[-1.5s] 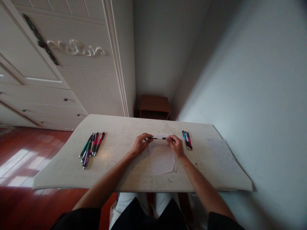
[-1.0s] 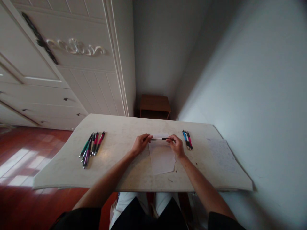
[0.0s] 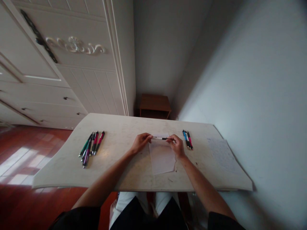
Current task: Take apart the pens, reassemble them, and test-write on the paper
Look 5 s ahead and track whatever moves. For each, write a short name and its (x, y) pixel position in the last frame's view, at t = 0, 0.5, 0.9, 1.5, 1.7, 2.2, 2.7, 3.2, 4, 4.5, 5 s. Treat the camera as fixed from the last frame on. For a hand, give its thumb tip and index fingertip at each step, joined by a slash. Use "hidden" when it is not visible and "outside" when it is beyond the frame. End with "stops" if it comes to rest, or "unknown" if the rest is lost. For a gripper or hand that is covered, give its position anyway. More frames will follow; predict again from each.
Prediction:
left hand: (152, 136)/(151, 141) (153, 138)/(153, 137) (152, 139)/(152, 136) (152, 138)/(151, 135) (151, 137)/(150, 135) (149, 135)/(148, 133) (149, 136)/(148, 134) (150, 136)/(149, 134) stops
right hand: (166, 139)/(167, 140) (167, 139)/(167, 141) (166, 139)/(167, 142) (166, 138)/(166, 140) (166, 138)/(167, 136) (167, 138)/(166, 136) (171, 136)/(170, 135) (171, 136)/(170, 135) (168, 139)/(167, 138) (168, 138)/(167, 140) (172, 136)/(170, 139)

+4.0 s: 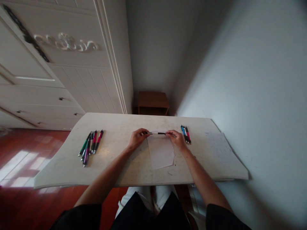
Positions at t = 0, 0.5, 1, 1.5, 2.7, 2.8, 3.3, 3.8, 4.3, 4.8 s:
white pen with black grip: (156, 133) (156, 134) (159, 132) (159, 132) (159, 132) (159, 132) (159, 132) (158, 133) (153, 129) (135, 130)
left hand: (149, 134)/(149, 132) (149, 135)/(150, 134) (148, 131)/(149, 132) (150, 133)/(150, 129) (151, 134)/(150, 129) (150, 132)/(150, 131) (151, 134)/(150, 131) (151, 135)/(151, 133) (143, 126)/(144, 129) (131, 120)/(134, 124)
right hand: (166, 134)/(165, 133) (166, 134)/(165, 136) (170, 131)/(168, 134) (170, 131)/(169, 135) (170, 132)/(169, 135) (170, 132)/(168, 134) (169, 132)/(168, 135) (169, 132)/(168, 134) (166, 135)/(167, 129) (188, 129)/(165, 131)

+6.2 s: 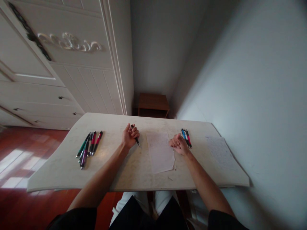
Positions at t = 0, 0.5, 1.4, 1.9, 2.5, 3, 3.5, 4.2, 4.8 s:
white pen with black grip: (135, 136) (136, 137) (143, 136) (142, 135) (143, 137) (144, 139) (144, 139) (153, 137) (153, 136)
left hand: (129, 124)/(134, 126) (133, 123)/(135, 127) (140, 124)/(141, 125) (139, 123)/(141, 124) (141, 125)/(143, 124) (142, 126)/(145, 124) (141, 126)/(145, 125) (153, 129)/(155, 126) (153, 129)/(159, 127)
right hand: (179, 134)/(179, 144) (183, 139)/(181, 149) (182, 133)/(175, 143) (181, 131)/(174, 141) (172, 135)/(171, 140) (174, 134)/(171, 140) (175, 133)/(171, 140) (171, 133)/(167, 135) (152, 137)/(153, 133)

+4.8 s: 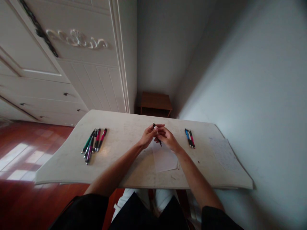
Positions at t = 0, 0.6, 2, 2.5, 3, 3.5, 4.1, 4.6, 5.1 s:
white pen with black grip: (157, 135) (170, 134) (171, 135) (164, 137) (162, 139) (163, 138) (166, 136) (163, 139) (163, 139)
small white sheet of paper: (165, 151) (165, 151) (163, 144) stops
left hand: (158, 128)/(163, 126) (155, 138)/(157, 134) (153, 132)/(155, 132) stops
right hand: (157, 135)/(157, 132) (180, 126)/(174, 135) (176, 126)/(167, 133) (159, 137)/(160, 139) (157, 139)/(156, 141) (159, 138)/(157, 141) (161, 136)/(160, 139) (157, 139)/(156, 141) (157, 139)/(156, 142)

